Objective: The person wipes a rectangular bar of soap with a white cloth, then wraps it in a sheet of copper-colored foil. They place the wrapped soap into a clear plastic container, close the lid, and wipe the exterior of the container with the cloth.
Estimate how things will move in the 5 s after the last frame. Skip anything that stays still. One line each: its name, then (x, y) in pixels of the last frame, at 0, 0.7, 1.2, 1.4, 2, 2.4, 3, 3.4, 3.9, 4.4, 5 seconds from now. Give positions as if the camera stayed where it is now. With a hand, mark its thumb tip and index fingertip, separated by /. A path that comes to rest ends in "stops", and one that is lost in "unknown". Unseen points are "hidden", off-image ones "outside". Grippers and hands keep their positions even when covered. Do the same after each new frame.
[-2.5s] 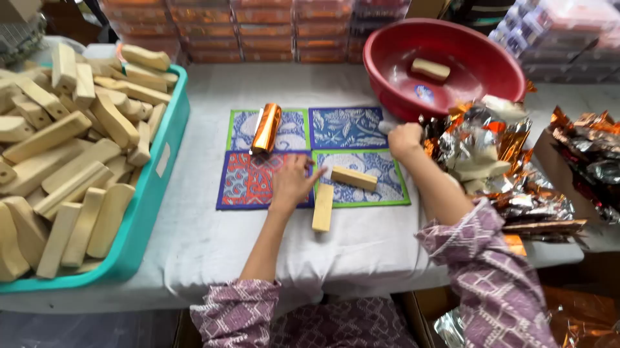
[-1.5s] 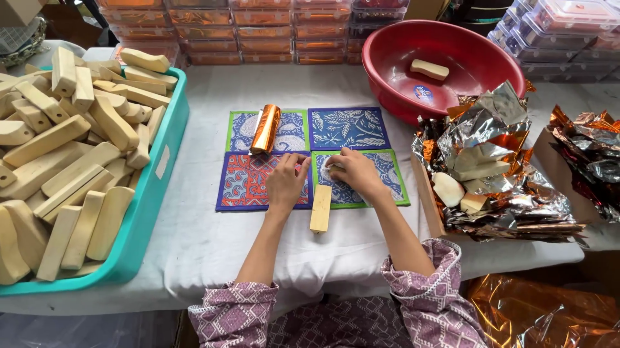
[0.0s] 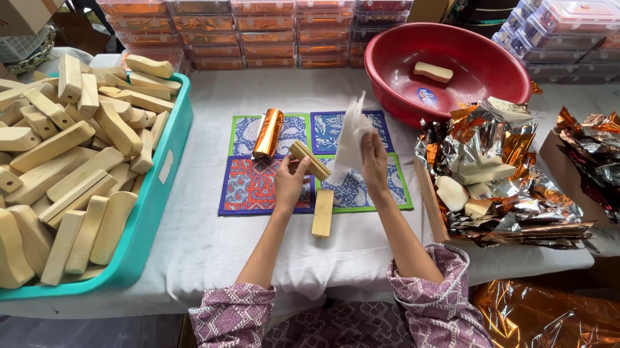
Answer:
pale rectangular bar: (310, 160) hidden hidden hidden hidden hidden hidden (343, 169) (345, 171) (338, 161) (329, 149)
white cloth: (351, 140) (317, 162) (319, 159) (329, 151) (325, 155) (324, 152) (333, 156) (352, 150) (343, 143) (318, 159) (349, 148)
left hand: (307, 158)/(303, 156) (313, 176)/(314, 167) (315, 168)/(302, 147) (325, 176)/(312, 150) (333, 183)/(301, 140) (332, 182)/(297, 138) (327, 168)/(316, 151) (335, 176)/(337, 158) (348, 194)/(318, 144) (331, 182)/(292, 137) (319, 164)/(308, 156)
right hand: (368, 137)/(358, 126) (326, 158)/(323, 143) (327, 154)/(327, 142) (341, 146)/(332, 140) (334, 149)/(327, 142) (332, 152)/(325, 146) (338, 149)/(335, 156) (365, 141)/(355, 143) (358, 144)/(342, 146) (326, 159)/(315, 156) (371, 139)/(350, 136)

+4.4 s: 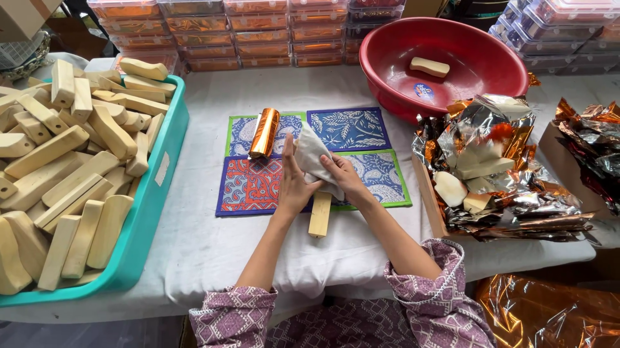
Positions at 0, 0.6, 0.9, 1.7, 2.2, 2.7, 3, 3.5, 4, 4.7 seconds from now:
pale rectangular bar: (335, 159) (325, 147) (341, 159) (315, 154) (353, 166) (332, 165) (323, 154) (329, 160) (334, 165) (340, 172)
white cloth: (315, 158) (346, 146) (340, 142) (329, 156) (345, 144) (326, 143) (330, 142) (344, 134) (317, 161) (351, 147)
left hand: (328, 180)/(288, 136) (316, 162)/(304, 155) (341, 189)/(337, 172) (328, 171)/(296, 135) (345, 185)/(350, 169) (326, 178)/(343, 166) (324, 165)/(299, 137) (323, 170)/(310, 151) (309, 166)/(306, 153) (337, 190)/(331, 159)
right hand: (323, 157)/(311, 155) (367, 136)/(347, 134) (353, 138)/(340, 137) (330, 154)/(324, 153) (358, 141)/(345, 142) (339, 150)/(330, 149) (335, 149)/(329, 149) (354, 138)/(348, 139) (320, 159)/(322, 140) (364, 138)/(349, 140)

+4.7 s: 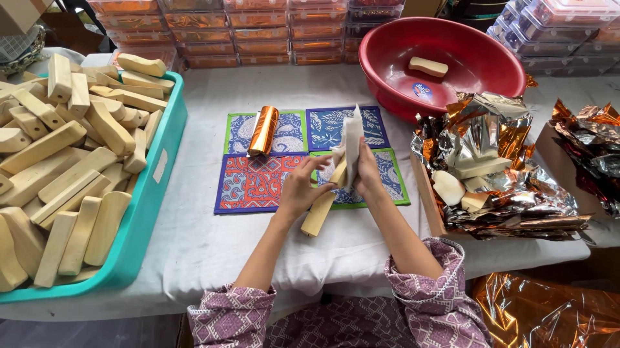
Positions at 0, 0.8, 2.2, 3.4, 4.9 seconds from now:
left hand: (337, 188)/(330, 157) (338, 191)/(318, 142) (332, 173)/(331, 161) (331, 180)/(333, 162) (339, 200)/(329, 183)
right hand: (364, 136)/(349, 138) (354, 141)/(340, 141) (355, 138)/(345, 141) (361, 136)/(352, 138) (349, 139)/(348, 137)

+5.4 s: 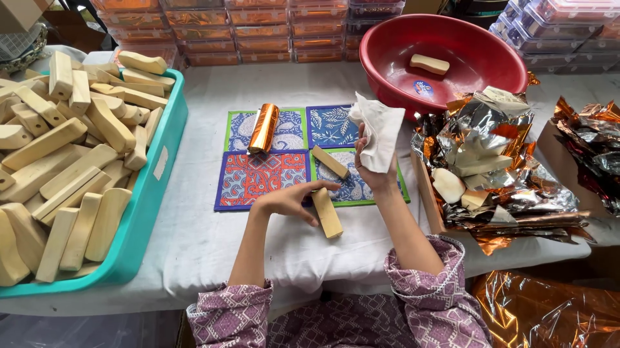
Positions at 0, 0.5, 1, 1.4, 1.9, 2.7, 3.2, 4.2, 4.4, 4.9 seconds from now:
pale rectangular bar: (326, 213) (322, 160) (296, 139) (318, 149) (334, 161) (329, 156) (349, 165) (345, 162) (334, 160) (319, 145)
white cloth: (378, 130) (353, 131) (347, 142) (330, 144) (340, 141) (348, 136) (356, 133) (360, 135) (346, 140) (333, 138)
left hand: (316, 228)/(339, 187) (313, 161)/(309, 155) (286, 145)/(286, 142) (316, 162)/(307, 150) (334, 181)/(328, 156) (324, 165)/(311, 158) (340, 186)/(332, 159) (340, 185)/(337, 159) (338, 183)/(329, 155) (334, 179)/(291, 133)
right hand: (385, 133)/(361, 121) (375, 131)/(349, 122) (371, 133)/(344, 126) (346, 140)/(324, 142) (341, 145)/(333, 142) (361, 133)/(346, 139) (367, 131)/(350, 132) (365, 134)/(359, 135) (349, 139)/(343, 139) (331, 148)/(325, 146)

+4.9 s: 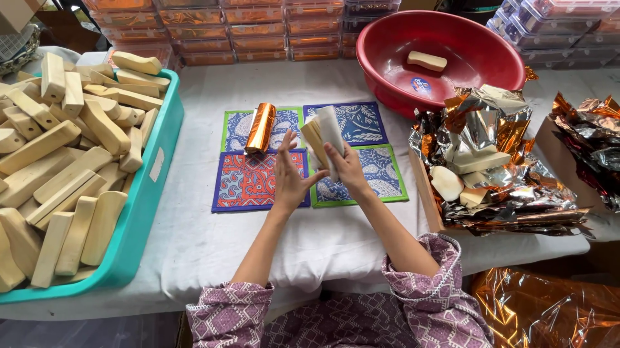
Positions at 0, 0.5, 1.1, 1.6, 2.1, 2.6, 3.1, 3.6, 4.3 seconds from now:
pale rectangular bar: (327, 162) (327, 162) (327, 162) (327, 162) (327, 162) (327, 162) (325, 158) (334, 143) (313, 161)
pale rectangular bar: (316, 142) (314, 153) (297, 149) (305, 161) (301, 161) (302, 162) (306, 161) (305, 159) (310, 163)
white cloth: (329, 135) (327, 134) (380, 121) (374, 141) (393, 136) stops
left hand: (331, 176)/(288, 130) (316, 157)/(299, 139) (300, 149)/(279, 135) (310, 158)/(305, 143) (315, 160)/(300, 146) (311, 158)/(301, 145) (307, 157)/(302, 142) (303, 152)/(296, 138) (311, 159)/(300, 136)
right hand: (328, 145)/(322, 143) (333, 140)/(329, 147) (357, 142)/(382, 121) (359, 148)/(372, 120) (353, 150)/(369, 128) (355, 146)/(364, 132) (323, 168)/(325, 146) (331, 150)/(334, 135) (314, 166)/(310, 150)

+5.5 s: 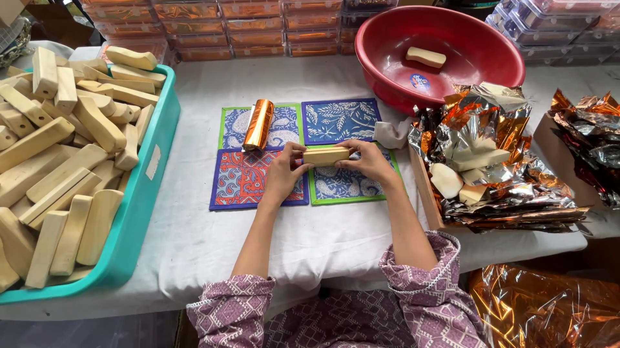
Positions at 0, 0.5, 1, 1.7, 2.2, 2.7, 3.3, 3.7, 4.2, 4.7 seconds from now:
copper and silver foil sheet: (477, 120) (477, 120) (477, 120) (477, 120) (488, 127) (470, 70) (329, 129) (325, 122) (302, 135) (319, 121)
left hand: (312, 166)/(302, 150) (312, 165)/(302, 149) (314, 168)/(303, 151) (312, 167)/(302, 150) (311, 166)/(302, 149) (310, 164)/(300, 146) (312, 155)/(286, 131) (309, 151)/(298, 148) (298, 148)/(280, 132) (328, 167)/(305, 138)
right hand: (335, 167)/(334, 147) (372, 123)/(391, 112) (378, 104)/(388, 91) (468, 128)/(505, 97) (504, 105)/(511, 97) (500, 25)/(514, 42) (377, 108)/(378, 108) (362, 125)/(369, 105) (339, 125)/(342, 112) (339, 132)/(335, 122)

